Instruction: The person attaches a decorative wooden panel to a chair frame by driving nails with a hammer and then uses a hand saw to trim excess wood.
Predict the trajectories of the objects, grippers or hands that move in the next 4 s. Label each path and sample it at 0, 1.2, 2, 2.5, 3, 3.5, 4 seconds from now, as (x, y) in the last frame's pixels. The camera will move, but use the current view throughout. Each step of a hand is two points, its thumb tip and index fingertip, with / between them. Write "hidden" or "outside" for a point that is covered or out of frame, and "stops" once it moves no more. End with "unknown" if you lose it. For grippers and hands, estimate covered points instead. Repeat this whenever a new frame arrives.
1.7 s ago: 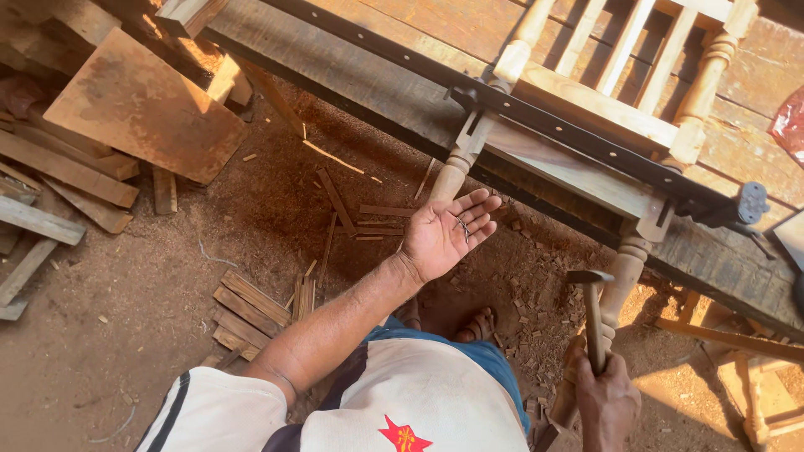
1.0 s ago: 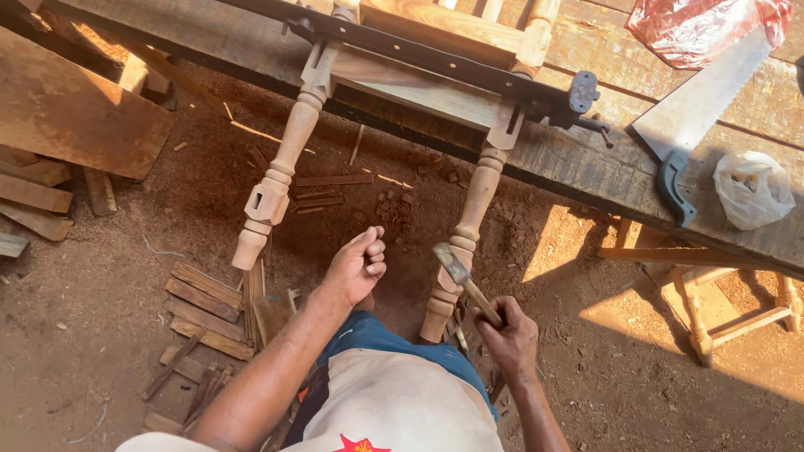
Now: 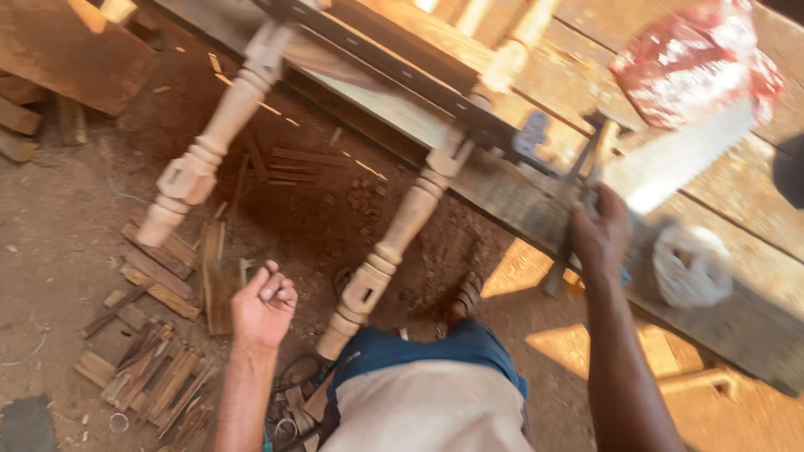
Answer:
wooden-handled hammer: (588, 195) (598, 165) stops
wooden chair back frame: (371, 88) (371, 88) (371, 88) (396, 50) (391, 51) (396, 46) (417, 31)
long metal bar clamp: (389, 65) (389, 65) (389, 65) (389, 65) (355, 70) (367, 74) (343, 60)
small white plastic bag of nails: (692, 265) (682, 275) (672, 264) (672, 264) (672, 264) (672, 264) hidden
left hand: (262, 265)/(271, 267) (689, 244)/(683, 262) (495, 160)/(500, 155) (413, 241)/(397, 209) (403, 247)/(390, 212) (407, 245)/(391, 206) (539, 137)/(527, 109)
right hand: (581, 202)/(601, 184) (677, 304)/(685, 310) (561, 204)/(563, 202) (596, 229)/(601, 213) (533, 163)/(530, 181) (542, 153)/(545, 175) (540, 194)/(533, 183)

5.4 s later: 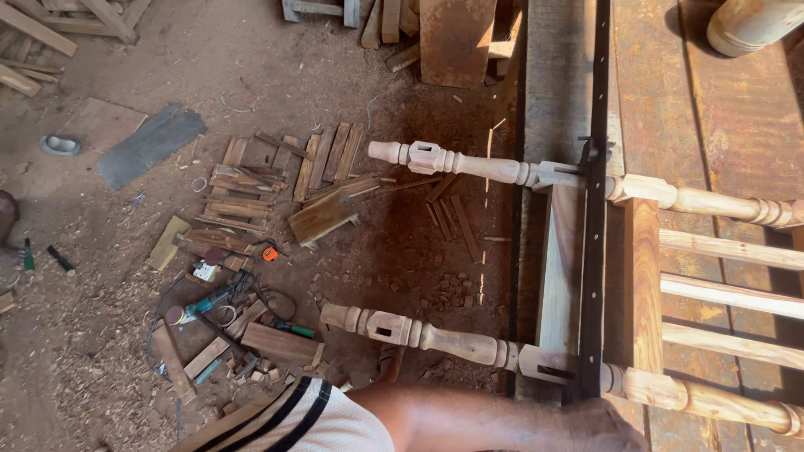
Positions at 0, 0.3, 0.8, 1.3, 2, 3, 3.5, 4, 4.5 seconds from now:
long metal bar clamp: (595, 213) (596, 233) (587, 245) (586, 248) (591, 254) (588, 251) (591, 257) (590, 258) (595, 265)
right hand: (541, 428)/(543, 434) (564, 432)/(562, 438) outside outside outside outside outside outside outside

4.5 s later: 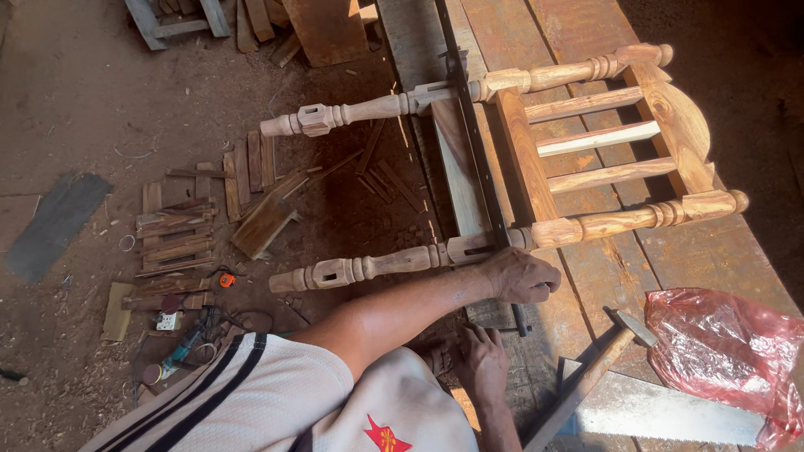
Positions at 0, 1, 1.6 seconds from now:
long metal bar clamp: (477, 151) (479, 145) (463, 105)
left hand: (543, 291)/(546, 290) (559, 286)/(560, 287) (555, 291)/(559, 292)
right hand: (462, 331)/(469, 332) (484, 326)/(484, 335) (519, 283)/(534, 285)

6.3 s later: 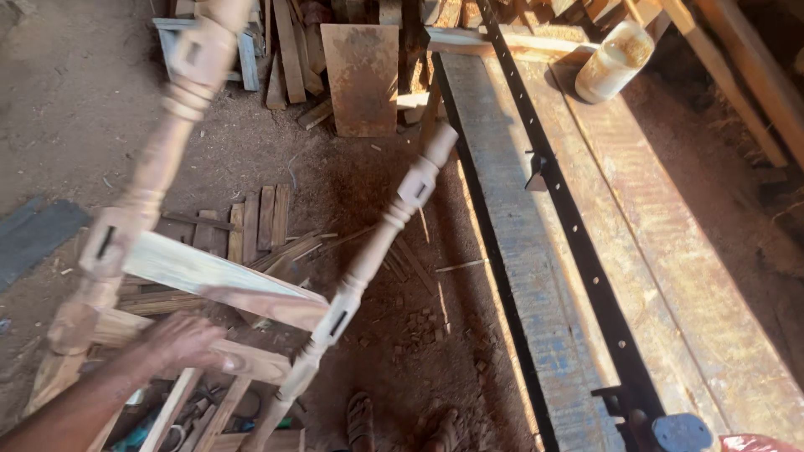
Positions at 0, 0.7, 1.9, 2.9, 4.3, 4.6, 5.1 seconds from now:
wooden chair back frame: (201, 333) (218, 322) (483, 332) (557, 310) (634, 290) (641, 296) (648, 303)
long metal bar clamp: (572, 226) (573, 237) (568, 238) (554, 246) (544, 256) (536, 257) (543, 303)
left hand: (234, 367)/(210, 348) (226, 378)/(201, 345) (473, 358)/(444, 335) (571, 330)/(578, 311) (490, 316)/(472, 314) (494, 315)/(478, 316) (496, 314)/(468, 308)
right hand: (628, 410)/(628, 408) (634, 386)/(642, 391) (638, 406)/(643, 410) (619, 409)/(622, 411) (596, 434)/(601, 433) (574, 448)/(579, 438) (563, 446)/(567, 447)

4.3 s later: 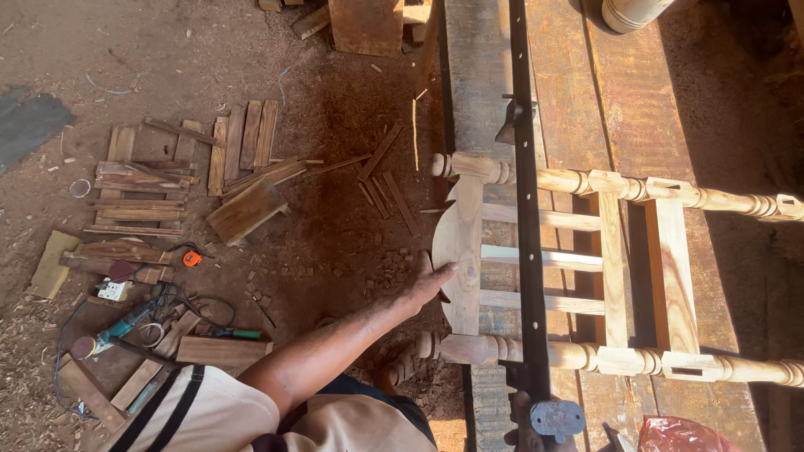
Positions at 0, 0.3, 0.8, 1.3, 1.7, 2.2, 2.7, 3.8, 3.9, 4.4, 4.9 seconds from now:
wooden chair back frame: (611, 270) (614, 277) (621, 285) (621, 293) (632, 297) (608, 287) stops
long metal bar clamp: (528, 213) (517, 213) (505, 264) (492, 276) (499, 258) (497, 211) (487, 223) (481, 207) (483, 209) (477, 198) (477, 206)
left hand: (454, 265)/(438, 258) (457, 265)/(443, 261) (460, 264)/(438, 251) (451, 265)/(426, 246) (451, 272)/(433, 252) (522, 129)/(499, 121) (515, 152)/(498, 149) (505, 146)/(495, 138) (508, 146)/(496, 136) (484, 445)/(511, 431) (462, 449)/(476, 443)
right hand: (521, 396)/(529, 395) (494, 403)/(505, 395) (478, 402)/(487, 402) (458, 405)/(474, 399) (468, 408)/(486, 403) (454, 397)/(480, 404) (445, 405)/(469, 416) (435, 392)/(458, 401) (433, 395)/(456, 403) (441, 402)/(462, 403) (437, 413)/(450, 420)

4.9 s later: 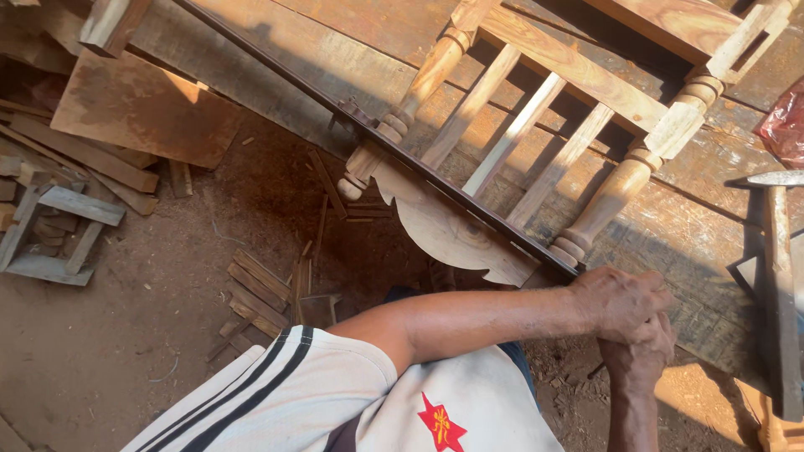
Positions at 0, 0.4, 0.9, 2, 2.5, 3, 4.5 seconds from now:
left hand: (654, 326)/(659, 303) (651, 327)/(653, 301) (666, 346)/(670, 320) (655, 334)/(659, 312) (648, 329)/(650, 302) stops
right hand: (604, 312)/(619, 305) (588, 301)/(612, 293) (607, 316)/(627, 309) (612, 342)/(627, 341) (623, 392)/(635, 391) (694, 273)/(696, 276) (657, 297)/(658, 310)

